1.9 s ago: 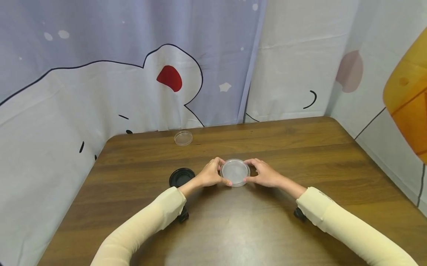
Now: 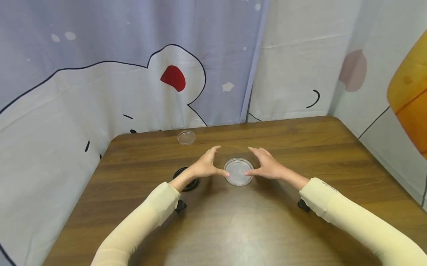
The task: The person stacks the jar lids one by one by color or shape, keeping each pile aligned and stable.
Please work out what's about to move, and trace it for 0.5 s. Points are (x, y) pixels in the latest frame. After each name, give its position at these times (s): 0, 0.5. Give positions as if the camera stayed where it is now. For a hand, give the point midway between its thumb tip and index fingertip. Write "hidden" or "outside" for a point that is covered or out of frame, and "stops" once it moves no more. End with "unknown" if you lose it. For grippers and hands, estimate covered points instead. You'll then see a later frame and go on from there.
left hand: (222, 159) (194, 143)
right hand: (244, 159) (220, 139)

